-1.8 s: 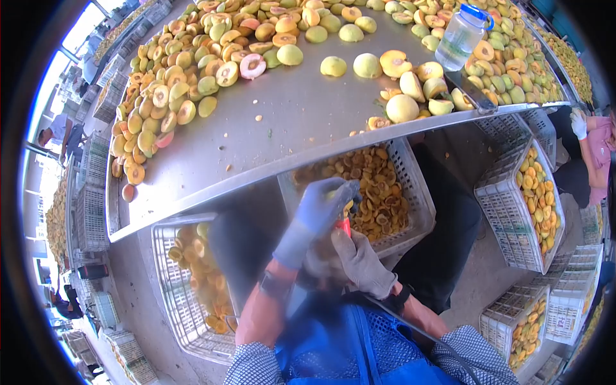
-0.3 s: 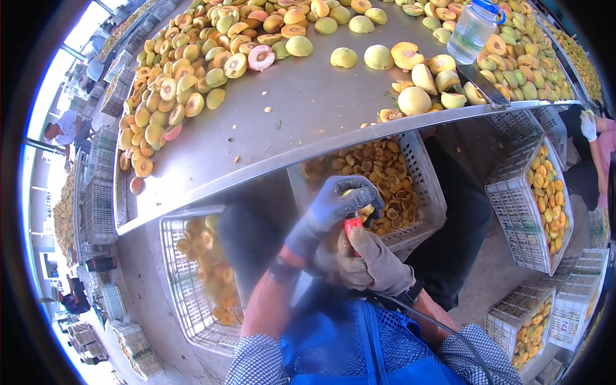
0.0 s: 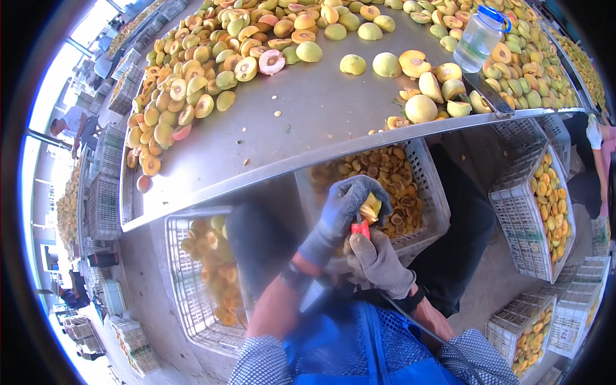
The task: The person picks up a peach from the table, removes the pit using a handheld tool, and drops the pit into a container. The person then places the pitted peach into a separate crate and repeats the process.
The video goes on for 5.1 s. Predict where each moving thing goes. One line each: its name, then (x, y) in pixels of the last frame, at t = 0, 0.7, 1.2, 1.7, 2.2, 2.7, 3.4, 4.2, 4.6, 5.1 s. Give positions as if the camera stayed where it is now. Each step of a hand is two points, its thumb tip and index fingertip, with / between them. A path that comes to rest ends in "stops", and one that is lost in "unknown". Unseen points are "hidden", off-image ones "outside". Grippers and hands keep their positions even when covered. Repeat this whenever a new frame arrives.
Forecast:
red-handled pitting tool: (360, 229) (374, 214) (390, 207) (372, 182) (370, 183) (387, 185) (365, 196) (371, 201) stops
yellow-green peach half: (352, 64) (352, 64) (336, 77) (362, 158) (365, 157) (360, 155) (357, 175) (373, 176) (374, 183) (378, 183)
left hand: (364, 184)/(382, 198) (307, 96)/(295, 84) (328, 68)/(338, 62) (343, 137)/(366, 135) (358, 141)/(370, 143) (349, 139)/(369, 133) (357, 160)/(370, 142) (369, 157)/(385, 161) (375, 163)/(384, 171) (382, 167)/(387, 172)
right hand: (353, 237)/(343, 248) (370, 223)/(370, 234) (381, 217)/(380, 224) (360, 194)/(363, 184) (357, 193)/(361, 187) (372, 194)/(369, 191) (355, 204)/(349, 213) (364, 207)/(354, 218) (360, 213)/(351, 229) (371, 206)/(363, 244)

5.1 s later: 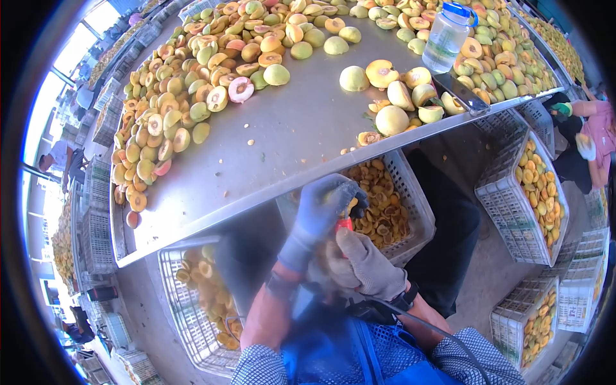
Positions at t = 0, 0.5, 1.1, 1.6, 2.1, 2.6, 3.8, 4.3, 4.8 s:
red-handled pitting tool: (345, 224) (348, 222) (352, 242) (351, 230) (354, 231) (327, 209) (331, 221) (333, 217) (336, 226)
yellow-green peach half: (351, 204) (354, 202) (324, 203) hidden hidden hidden hidden hidden hidden
pink-fleshed peach half: (241, 90) (241, 90) (241, 90) (241, 90) (245, 108) (302, 187) (329, 196) (328, 193) (339, 204)
left hand: (353, 188)/(360, 192) (360, 187)/(364, 192) (311, 175)/(340, 190) (213, 129)/(203, 119) (248, 109)/(234, 100) (273, 177)/(284, 163) (318, 185)/(325, 180) (311, 184)/(324, 180) (330, 188)/(341, 189)
right hand: (345, 229)/(342, 265) (346, 230)/(345, 261) (348, 253)/(346, 268) (347, 237)/(348, 248) (349, 238)/(349, 246) (319, 223)/(326, 217) (320, 228)/(317, 226) (324, 224)/(321, 218) (328, 237)/(322, 246)

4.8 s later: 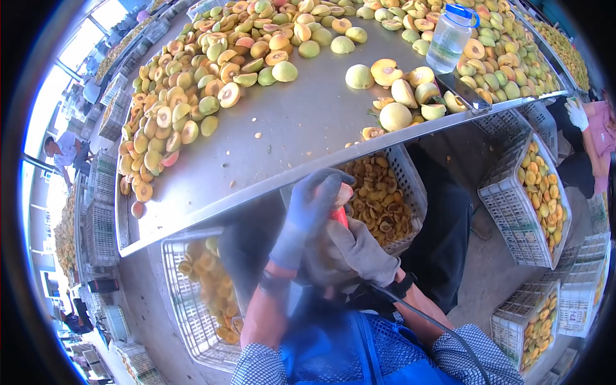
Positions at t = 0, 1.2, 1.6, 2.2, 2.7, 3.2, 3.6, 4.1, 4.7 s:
red-handled pitting tool: (339, 216) (337, 228) (362, 211) (348, 232) (334, 214) (334, 216) (330, 233) (329, 228) (339, 223)
green-skinned peach half: (209, 125) (209, 125) (209, 125) (212, 120) (230, 164) (317, 200) (322, 213) (330, 207) (339, 204)
left hand: (334, 178)/(345, 179) (323, 181)/(356, 195) (219, 217)/(223, 212) (219, 125)/(208, 114) (237, 165)/(231, 146) (292, 187)/(317, 183) (304, 190)/(328, 199) (318, 179)/(339, 199) (332, 184)/(346, 197)
right hand: (330, 225)/(324, 236) (340, 232)/(335, 253) (357, 220)/(356, 240) (342, 238)/(345, 248) (327, 223)/(329, 229) (327, 228)/(334, 220) (321, 242)/(320, 241) (330, 238)/(327, 260) (339, 230)/(331, 254)

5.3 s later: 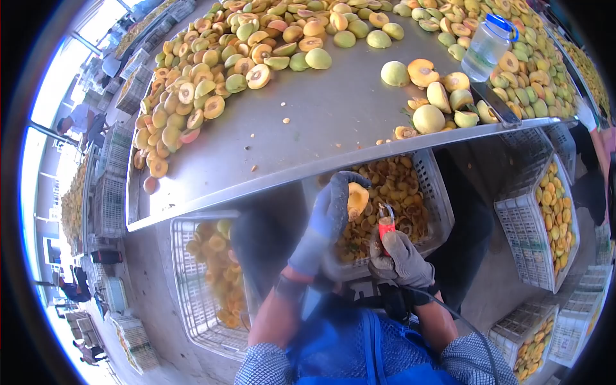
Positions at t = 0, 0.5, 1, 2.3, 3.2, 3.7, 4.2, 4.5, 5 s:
red-handled pitting tool: (386, 225) (355, 225) (343, 219) (329, 226) (326, 246) (367, 220) (348, 229) (336, 209) (348, 224)
yellow-orange peach half: (195, 118) (195, 118) (207, 133) (317, 206) (320, 225) hidden hidden hidden hidden
red-skinned pale peach half: (190, 136) (186, 144) (182, 154) (190, 153) (190, 153) (190, 153) (186, 153) (195, 170) (293, 218)
left hand: (341, 175)/(364, 183) (183, 133)/(178, 138) (212, 127)/(195, 122) (308, 181)/(334, 189) (307, 194)/(335, 207) (182, 233)/(195, 229) (193, 151)/(190, 150) (206, 173)/(194, 168) (296, 218)/(289, 204)
right hand: (387, 232)/(378, 247) (352, 232)/(354, 244) (337, 227)/(340, 233) (320, 237)/(321, 239) (324, 253)/(327, 272) (363, 223)/(364, 239) (349, 236)/(354, 242) (332, 234)/(337, 222) (346, 242)/(346, 215)

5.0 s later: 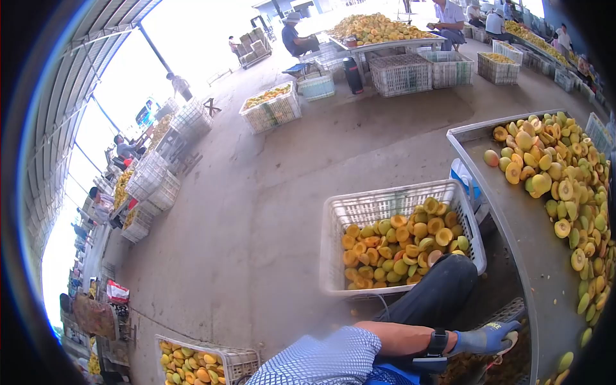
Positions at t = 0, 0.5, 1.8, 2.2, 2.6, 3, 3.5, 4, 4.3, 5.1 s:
red-handled pitting tool: (484, 368) (488, 371) (494, 373) (490, 372) (489, 379) (488, 380) (493, 376) (471, 380) (489, 378) (461, 372)
red-skinned pale peach half: (508, 340) (504, 350) (504, 366) (500, 370) (506, 374) (508, 370) (508, 367) (507, 358) (507, 361) hidden
left hand: (508, 342)/(515, 332) (513, 337)/(513, 342) (514, 359)/(508, 365) (510, 370)/(498, 374) (522, 360)/(503, 378) (525, 352)/(509, 374) (522, 356)/(510, 366) (520, 342)/(510, 354) (519, 343)/(512, 354) (536, 193)/(533, 180)
right hand: (474, 371)/(487, 363) (483, 370)/(479, 371) (494, 371)/(481, 372) (489, 375)/(473, 375) (488, 384)/(473, 384) outside (491, 377)/(483, 377) (466, 384)/outside (484, 378)/(486, 379) (453, 378)/(460, 377)

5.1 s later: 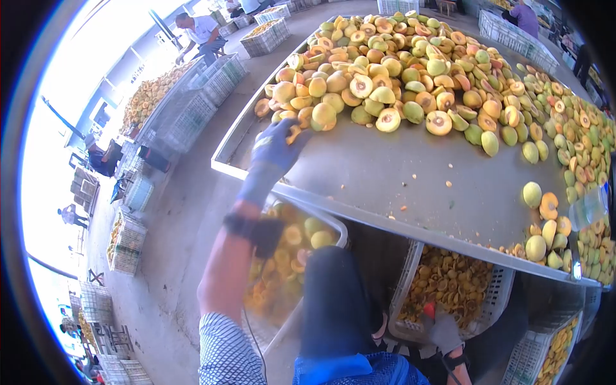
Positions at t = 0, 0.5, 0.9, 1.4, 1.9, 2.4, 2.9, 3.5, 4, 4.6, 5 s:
red-handled pitting tool: (429, 309) (427, 288) (426, 294) (430, 289) (450, 296) (437, 287) (437, 298) (425, 305) (429, 324) (438, 295) (428, 292)
orange-fleshed peach half: (323, 116) (342, 156) (407, 256) (428, 263) (423, 258) (440, 269) (440, 280) (433, 282) (435, 288) hidden hidden
orange peach half: (293, 133) (293, 133) (293, 133) (293, 133) (293, 133) (293, 133) (293, 133) (293, 133) (293, 133) (293, 133) (312, 155)
left hand: (309, 136)/(299, 125) (330, 146)/(344, 134) (405, 250)/(421, 232) (425, 264)/(438, 252) (420, 247)/(435, 237) (435, 259)/(445, 255) (447, 268)/(457, 273) (450, 276)/(448, 283) (433, 268)/(453, 292) (292, 130)/(275, 121) (314, 157)/(301, 139)
right hand: (427, 320)/(434, 312) (419, 297)/(423, 293) (416, 304)/(421, 296) (421, 300)/(432, 291) (439, 302)/(445, 294) (429, 294)/(433, 289) (429, 305)/(419, 311) (417, 311)/(407, 322) (436, 328)/(418, 343) (434, 299)/(426, 309) (418, 300)/(417, 309)

